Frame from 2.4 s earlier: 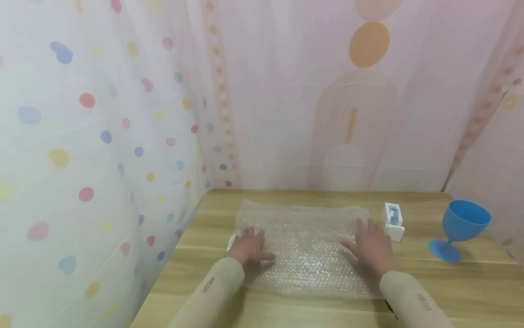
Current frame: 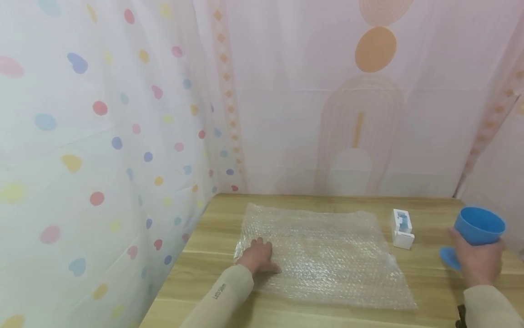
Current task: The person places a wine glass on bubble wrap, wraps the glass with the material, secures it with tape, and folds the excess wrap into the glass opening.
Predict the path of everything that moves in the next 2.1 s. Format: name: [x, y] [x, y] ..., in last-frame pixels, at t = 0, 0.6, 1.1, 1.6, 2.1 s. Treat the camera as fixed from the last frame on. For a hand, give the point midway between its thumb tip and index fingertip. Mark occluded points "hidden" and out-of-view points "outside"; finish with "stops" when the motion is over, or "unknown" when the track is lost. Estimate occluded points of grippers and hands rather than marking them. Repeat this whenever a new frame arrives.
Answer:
blue plastic wine glass: [473, 236] [473, 238] [463, 223] [446, 206] [399, 200]
right hand: [460, 233] [462, 234] [452, 220] [435, 202] [388, 194]

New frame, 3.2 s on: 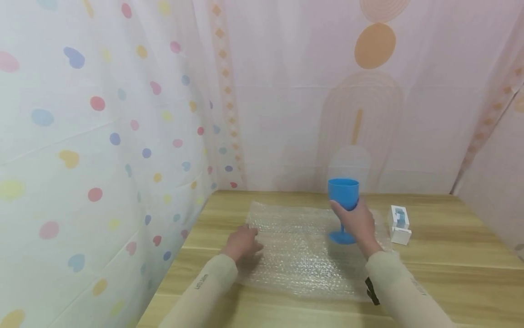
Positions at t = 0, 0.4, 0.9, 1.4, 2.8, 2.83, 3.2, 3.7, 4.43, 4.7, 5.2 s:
blue plastic wine glass: [344, 206] [323, 218] [300, 230] [287, 238] [269, 242] [269, 242] [266, 242] [268, 242] [278, 242] [281, 243] [285, 243]
clear bubble wrap sheet: [320, 252] [320, 252] [322, 252] [323, 253] [325, 253] [325, 253] [326, 252] [327, 252] [330, 252] stops
left hand: [247, 239] [237, 237] [234, 241] [230, 242] [236, 237] [236, 237] [239, 235] [246, 235] [259, 228] [263, 228] [270, 227]
right hand: [330, 199] [309, 209] [287, 225] [275, 232] [260, 235] [260, 235] [256, 236] [259, 236] [274, 236] [278, 235] [281, 234]

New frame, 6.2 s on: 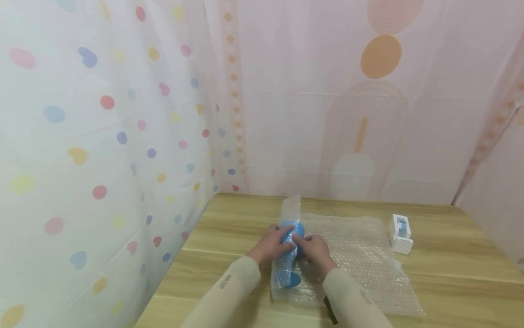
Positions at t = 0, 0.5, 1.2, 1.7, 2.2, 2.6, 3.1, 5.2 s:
right hand: [286, 239] [288, 240] [287, 232] [294, 235] [296, 236] [292, 240] [295, 240] [292, 234]

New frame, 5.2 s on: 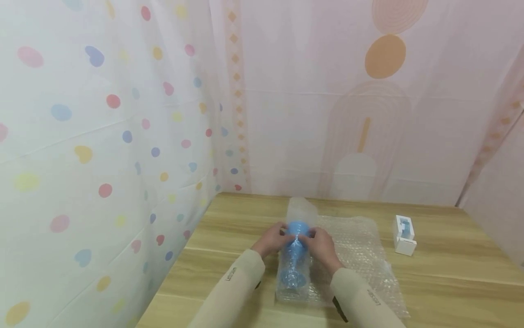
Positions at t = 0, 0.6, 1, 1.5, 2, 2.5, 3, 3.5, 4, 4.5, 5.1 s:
left hand: [279, 231] [280, 231] [281, 231] [284, 231] [286, 231] [291, 232] [294, 232] [292, 233] [288, 233] [289, 234] [296, 236]
right hand: [293, 233] [296, 233] [297, 233] [299, 235] [302, 235] [305, 237] [305, 240] [303, 238] [302, 234] [300, 234] [308, 239]

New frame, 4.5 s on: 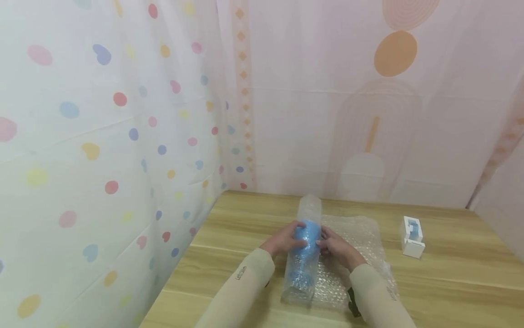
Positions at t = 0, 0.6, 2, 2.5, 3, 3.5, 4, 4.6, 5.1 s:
left hand: [294, 233] [300, 235] [296, 234] [297, 234] [299, 234] [302, 234] [304, 234] [305, 235] [303, 230]
right hand: [305, 233] [312, 239] [310, 237] [309, 238] [310, 238] [313, 240] [314, 240] [313, 233] [313, 234]

